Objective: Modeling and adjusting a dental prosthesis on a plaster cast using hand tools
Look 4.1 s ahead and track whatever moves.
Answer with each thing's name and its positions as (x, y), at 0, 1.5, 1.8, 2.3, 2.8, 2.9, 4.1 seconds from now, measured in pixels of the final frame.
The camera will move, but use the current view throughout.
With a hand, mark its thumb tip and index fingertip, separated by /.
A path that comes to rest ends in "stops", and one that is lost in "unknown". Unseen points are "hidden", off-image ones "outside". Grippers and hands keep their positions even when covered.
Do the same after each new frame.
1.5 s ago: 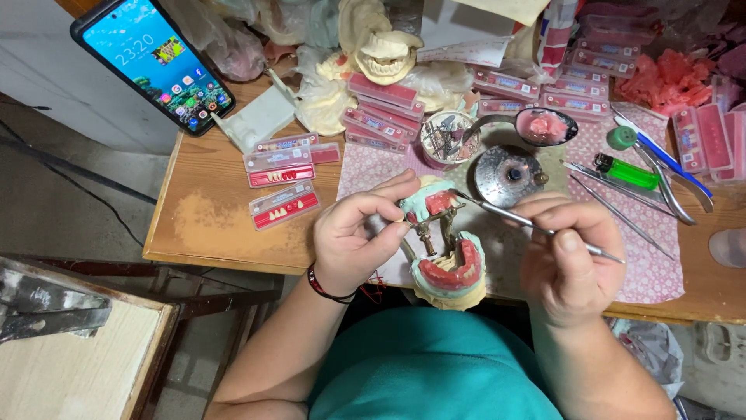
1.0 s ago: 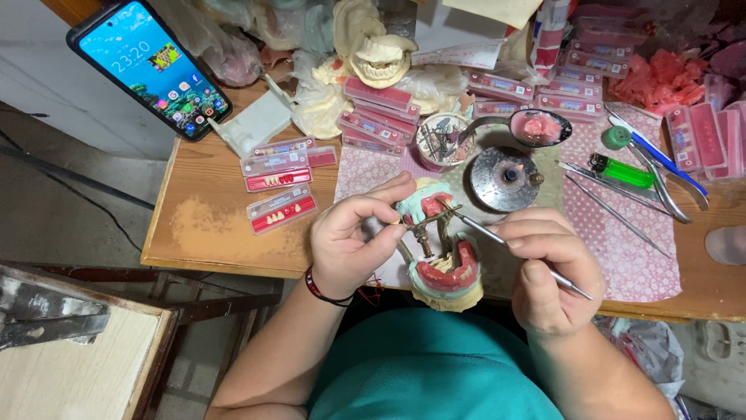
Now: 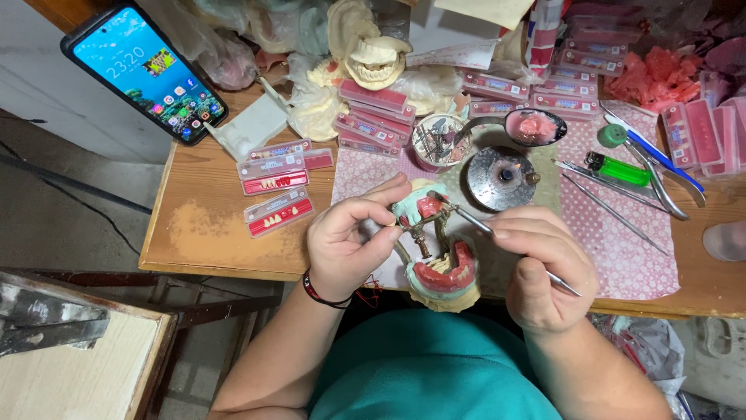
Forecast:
double-ended metal wax carver: (509, 245) (518, 218) (518, 212) (515, 216) (526, 215) (527, 215) hidden
right hand: (526, 264)/(500, 239) (552, 222)/(507, 211) (554, 210)/(509, 206) (551, 217)/(506, 211) (561, 215)/(519, 210) (562, 216)/(523, 210) (594, 222)/(595, 211)

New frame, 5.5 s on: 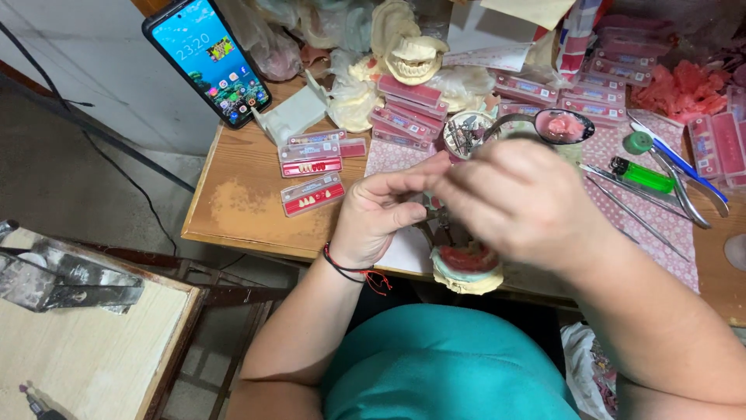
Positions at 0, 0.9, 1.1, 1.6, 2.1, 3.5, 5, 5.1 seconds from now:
dental casts on hinged metal articulator: (459, 251) (464, 228) (466, 231) (466, 233) (466, 232) (397, 205) (399, 198) (400, 198)
left hand: (425, 213)/(428, 185) (456, 207)/(470, 170) (469, 206)/(479, 172) (465, 207)/(482, 175) (461, 207)/(482, 176) (382, 170)/(375, 129) (385, 177)/(388, 130) (385, 177)/(388, 130)
right hand: (445, 193)/(440, 177) (505, 214)/(515, 209) (496, 215)/(499, 211) (484, 223)/(486, 221) (485, 228)/(487, 221) (503, 208)/(505, 199) (449, 235)/(452, 236) (450, 235)/(452, 235)

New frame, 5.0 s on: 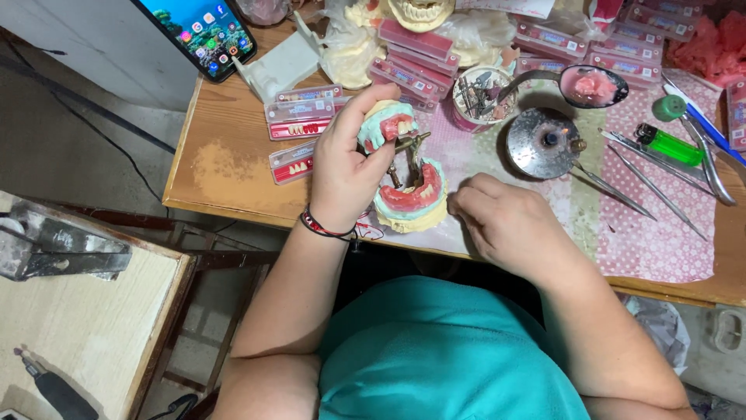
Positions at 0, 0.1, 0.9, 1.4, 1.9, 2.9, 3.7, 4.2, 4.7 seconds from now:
dental casts on hinged metal articulator: (402, 169) (404, 169) (444, 186) (474, 194) (476, 201) (491, 209) (504, 220) (514, 219) (514, 220)
left hand: (387, 144)/(392, 89) (387, 144)/(392, 89) (427, 156)/(444, 110) (457, 167)/(482, 115) (468, 175)/(499, 129) (498, 211)/(475, 207) (504, 215)/(501, 219) (528, 222)/(530, 221) (526, 218)/(528, 217)
right hand: (456, 211)/(458, 212) (457, 211)/(459, 211) (609, 57)/(631, 60) (612, 75)/(633, 68) (661, 88)/(689, 43) (503, 193)/(509, 168) (505, 206)/(508, 178) stops

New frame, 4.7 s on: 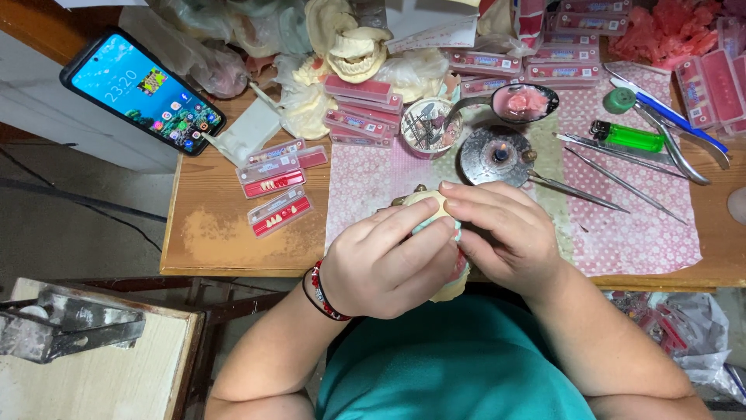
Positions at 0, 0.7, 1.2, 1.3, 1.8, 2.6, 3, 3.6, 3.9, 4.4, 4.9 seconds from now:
dental casts on hinged metal articulator: (450, 245) (442, 243) (432, 242) (432, 243) (434, 235) (426, 235) stops
double-ended metal wax carver: (575, 192) (575, 192) (575, 192) (575, 192) (573, 194) (535, 196) (534, 205) stops
left hand: (457, 243)/(457, 242) (439, 247)/(442, 245) (441, 248)/(425, 180) (443, 243)/(434, 176) (446, 229)/(435, 168) (429, 229)/(435, 173) stops
right hand: (448, 230)/(442, 205) (446, 229)/(445, 203) (447, 226)/(449, 199) (449, 225)/(452, 198) (583, 205)/(586, 192) (500, 208)/(512, 196) (495, 215)/(507, 202) stops

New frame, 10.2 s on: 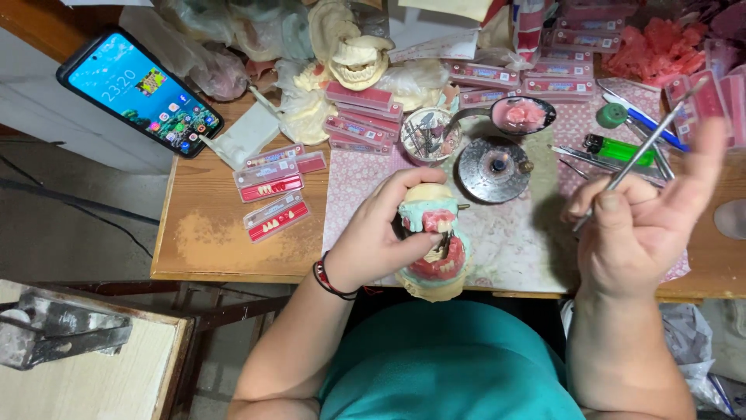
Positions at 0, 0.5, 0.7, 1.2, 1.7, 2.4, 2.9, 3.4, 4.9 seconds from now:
dental casts on hinged metal articulator: (432, 240) (428, 239) (426, 235) (440, 231) (437, 229) (436, 227) (438, 228) stops
double-ended metal wax carver: (635, 157) (596, 190) (591, 178) (609, 144) (595, 144) (581, 162) (581, 160) (583, 159) (529, 215)
left hand: (432, 235)/(438, 178) (426, 229)/(441, 184) (427, 215)/(428, 174) (429, 210)/(421, 174) (423, 211)/(417, 172) (426, 210)/(420, 163) (430, 218)/(421, 171) (429, 218)/(426, 169) (432, 219)/(429, 168)
right hand: (607, 191)/(701, 137) (586, 183)/(577, 159) (595, 169)/(574, 164) (632, 134)/(598, 131) (608, 133)/(580, 130) (599, 147)/(570, 150) (599, 148)/(570, 150) (603, 146)/(573, 148) (548, 214)/(520, 209)

